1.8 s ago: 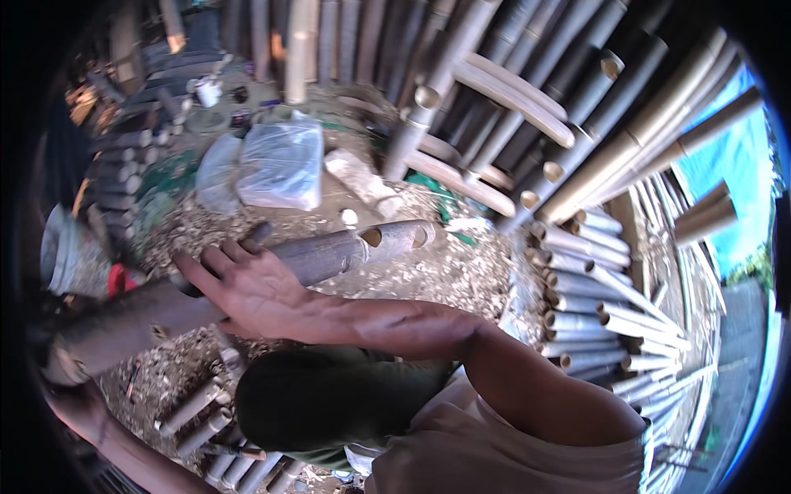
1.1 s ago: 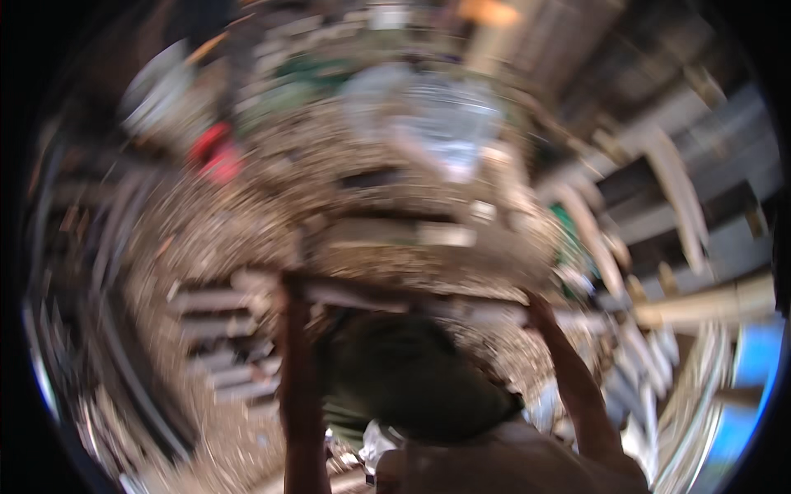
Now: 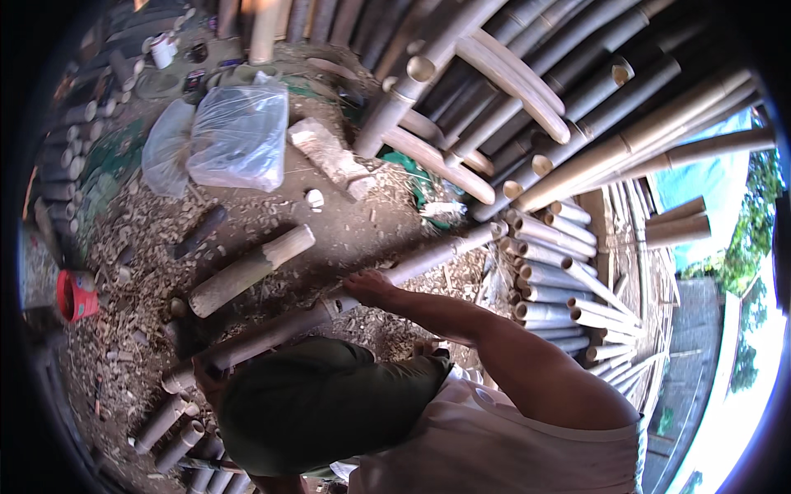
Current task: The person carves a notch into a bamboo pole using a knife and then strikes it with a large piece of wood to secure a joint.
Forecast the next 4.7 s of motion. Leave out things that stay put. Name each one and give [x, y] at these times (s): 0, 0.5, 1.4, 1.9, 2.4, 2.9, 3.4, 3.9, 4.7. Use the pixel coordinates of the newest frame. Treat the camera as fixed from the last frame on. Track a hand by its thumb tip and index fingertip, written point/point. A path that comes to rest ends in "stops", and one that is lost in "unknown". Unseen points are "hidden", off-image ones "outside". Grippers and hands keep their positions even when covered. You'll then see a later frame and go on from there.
long notched bamboo pole: [328, 309] [316, 312] [191, 382] stops
machete with wooden handle: [200, 459] [200, 459] [200, 459] [187, 457] [69, 340] [99, 342] [134, 397] stops
short brown bamboo segment: [161, 422] [161, 422] [161, 422] [161, 422] [161, 422] [161, 422] [161, 422] [157, 432] [182, 453]
left hand: [198, 355]/[204, 351] [191, 362]/[195, 357] [192, 370]/[201, 388] [217, 445]/[220, 437] [230, 419]/[228, 443] [225, 429]/[228, 439] [232, 442]/[228, 435] [233, 445]/[233, 435] [174, 475]/[177, 462]
right hand: [351, 292]/[348, 285] [346, 295]/[339, 285] [350, 258]/[340, 250] [187, 388]/[182, 379] [63, 319]/[68, 323] [124, 319]/[118, 302] [190, 395]/[163, 396] [161, 409]/[178, 417] [248, 402]/[207, 393]

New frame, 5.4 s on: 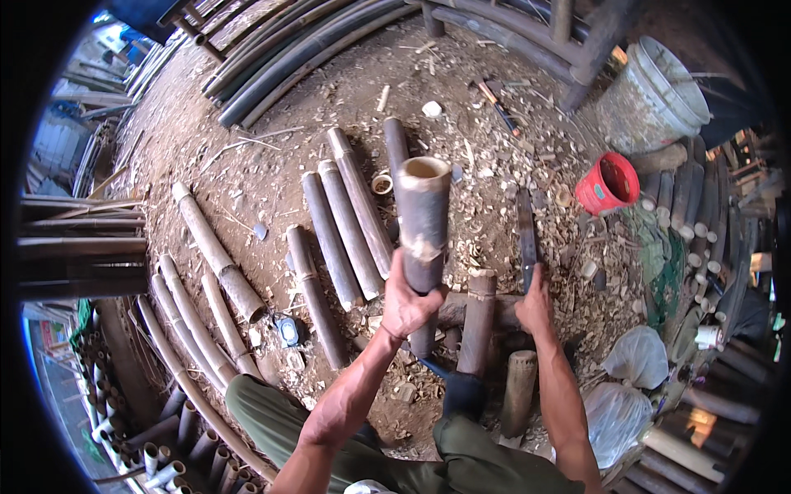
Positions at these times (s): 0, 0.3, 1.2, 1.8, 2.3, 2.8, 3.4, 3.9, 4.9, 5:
machete with wooden handle: [528, 241] [544, 255] [582, 280] [565, 280] [551, 280] [523, 285] [532, 321] [579, 306] [433, 271] [436, 272]
thick greenish bamboo mallet: [518, 395] [518, 395] [518, 395] [518, 395] [518, 395] [518, 395] [518, 395] [518, 395] [534, 393] [542, 390]
short brown bamboo segment: [423, 247] [358, 349] [473, 304] [474, 289] [473, 281] [457, 295] [466, 305] [381, 209] [381, 202] [381, 202]
left hand: [442, 287]/[418, 248] [410, 371]/[365, 299] [463, 394]/[422, 316] [457, 387]/[417, 306] [454, 394]/[416, 302] [464, 399]/[423, 328] [460, 401]/[423, 329] [432, 236]/[412, 225] [410, 277]/[380, 274] [409, 278]/[379, 274]
right hand: [519, 300]/[539, 266] [534, 309]/[545, 298] [562, 339]/[561, 325] [560, 337]/[556, 325] [563, 329]/[559, 319] [550, 315]/[551, 308] [562, 336]/[564, 332] [600, 350]/[601, 320] [516, 432]/[535, 417] [524, 429]/[542, 411]

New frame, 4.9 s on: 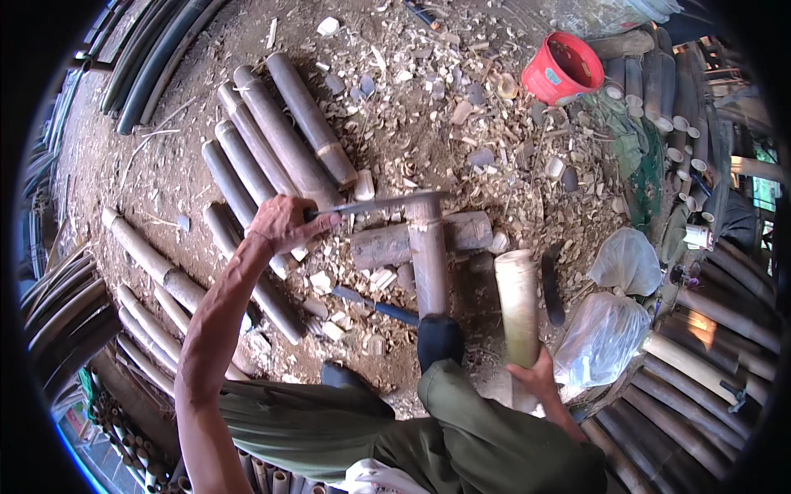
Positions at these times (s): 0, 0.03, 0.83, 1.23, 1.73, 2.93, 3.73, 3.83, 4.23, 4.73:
thick greenish bamboo mallet: [520, 319] [529, 316] [493, 176] [501, 167] [509, 169] [488, 186] [566, 107] [590, 124] [605, 129] [539, 156]
left hand: [339, 220]/[310, 223] [339, 221]/[309, 224] [339, 230]/[305, 236] [335, 220]/[309, 225] [336, 229]/[307, 230] [336, 230]/[305, 231] [341, 229]/[318, 232] stops
right hand: [509, 365]/[527, 344] [516, 364]/[534, 338] [503, 269]/[540, 175] [506, 244]/[545, 155] [519, 239]/[551, 156] [501, 254]/[533, 166] [545, 138]/[580, 80] [551, 168]/[584, 118] [574, 147]/[617, 104] [525, 209]/[561, 151]

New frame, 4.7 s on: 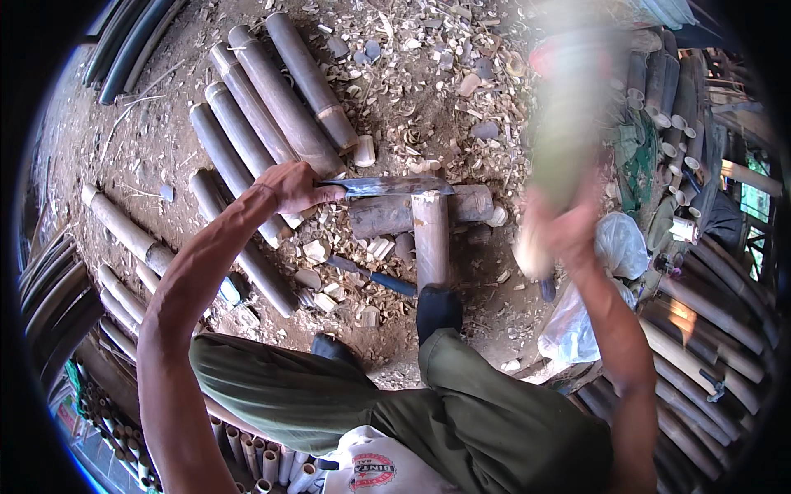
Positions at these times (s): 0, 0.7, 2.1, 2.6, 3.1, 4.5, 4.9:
machete with wooden handle: [368, 186] [373, 158] [361, 234] [351, 232] [359, 228] [366, 244] [352, 239]
thick greenish bamboo mallet: [566, 136] [565, 135] [442, 330] [480, 237] [434, 365] [490, 304] [520, 296]
left hand: [343, 196]/[316, 199] [341, 161]/[313, 147] [318, 245]/[310, 244] [314, 243]/[307, 243] [317, 235]/[311, 233] [336, 260]/[315, 251] [337, 240]/[302, 230]
right hand: [539, 185]/[575, 132] [546, 207]/[589, 141] [502, 287]/[491, 252] [517, 250]/[497, 213] [497, 314]/[479, 296] [534, 319]/[529, 267] [535, 359]/[545, 307]

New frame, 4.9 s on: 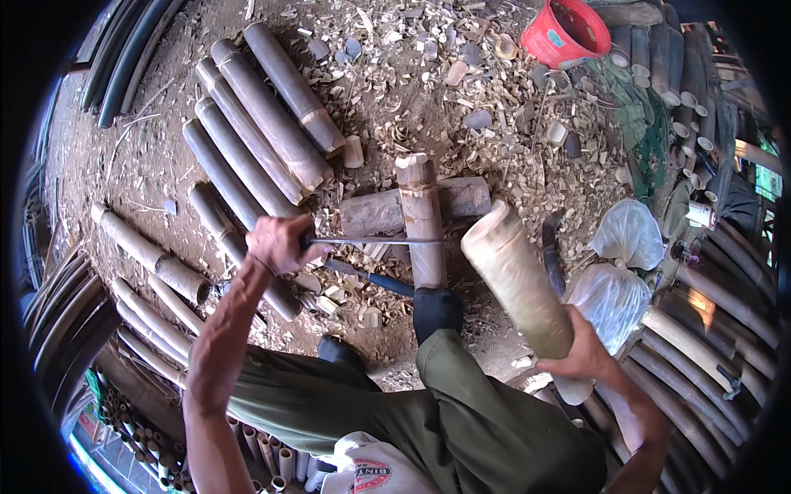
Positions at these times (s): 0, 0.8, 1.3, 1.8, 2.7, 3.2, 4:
machete with wooden handle: [352, 241] [351, 187] [356, 184] [360, 185] [356, 188] [360, 257] [357, 224]
thick greenish bamboo mallet: [525, 296] [590, 160] [636, 141] [506, 154] [455, 175] [572, 154] [459, 281]
left hand: [335, 242]/[303, 233] [325, 199]/[284, 206] [329, 199]/[299, 203] [336, 197]/[299, 208] [334, 200]/[300, 212] [323, 258]/[311, 237] [322, 236]/[313, 225]
right hand: [539, 365]/[552, 308] [549, 249]/[612, 164] [554, 174]/[620, 123] [512, 205]/[551, 140] [503, 214]/[535, 153] [551, 223]/[601, 150] [498, 252]/[471, 246]

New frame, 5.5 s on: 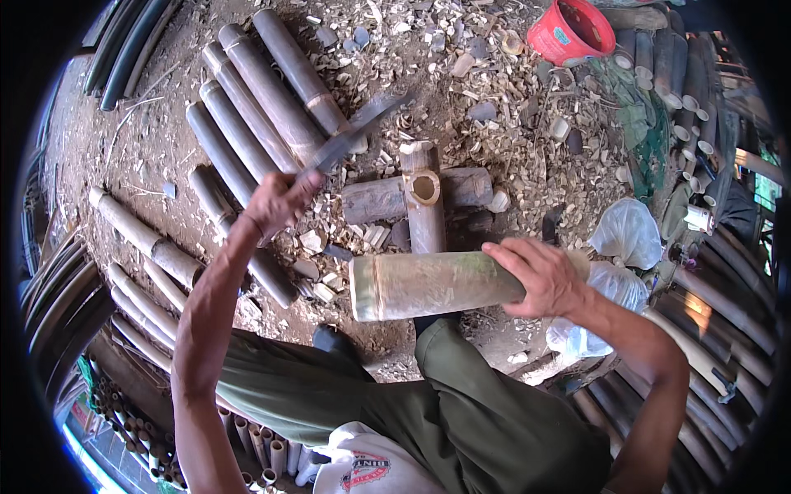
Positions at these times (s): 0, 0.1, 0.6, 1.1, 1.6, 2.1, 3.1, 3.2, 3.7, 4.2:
machete with wooden handle: [340, 144] [342, 124] [355, 171] [359, 175] [354, 178] [354, 238] [226, 148] stops
thick greenish bamboo mallet: [457, 282] [454, 259] [559, 151] [492, 143] [457, 138] [514, 137] [501, 304] [500, 303] [497, 298] [553, 308]
blue-handled chisel: [339, 253] [339, 253] [339, 253] [339, 253] [339, 253] [339, 253] [339, 253] [339, 253] [346, 184] [457, 146]
left hand: [320, 179]/[300, 201] [310, 154]/[293, 181] [324, 184]/[286, 192] [327, 189]/[288, 201] [329, 191]/[295, 203] [318, 235]/[306, 219] [297, 192]/[289, 172] [359, 243]/[370, 231] [358, 174]/[365, 159] [486, 134]/[474, 142]
right hand: [506, 294]/[489, 237] [506, 302]/[503, 230] [546, 231]/[573, 155] [498, 208]/[541, 139] [499, 212]/[513, 136] [523, 215]/[560, 138] [481, 340]/[518, 321] [479, 339]/[516, 320] [481, 335]/[516, 316] [521, 357]/[556, 310]

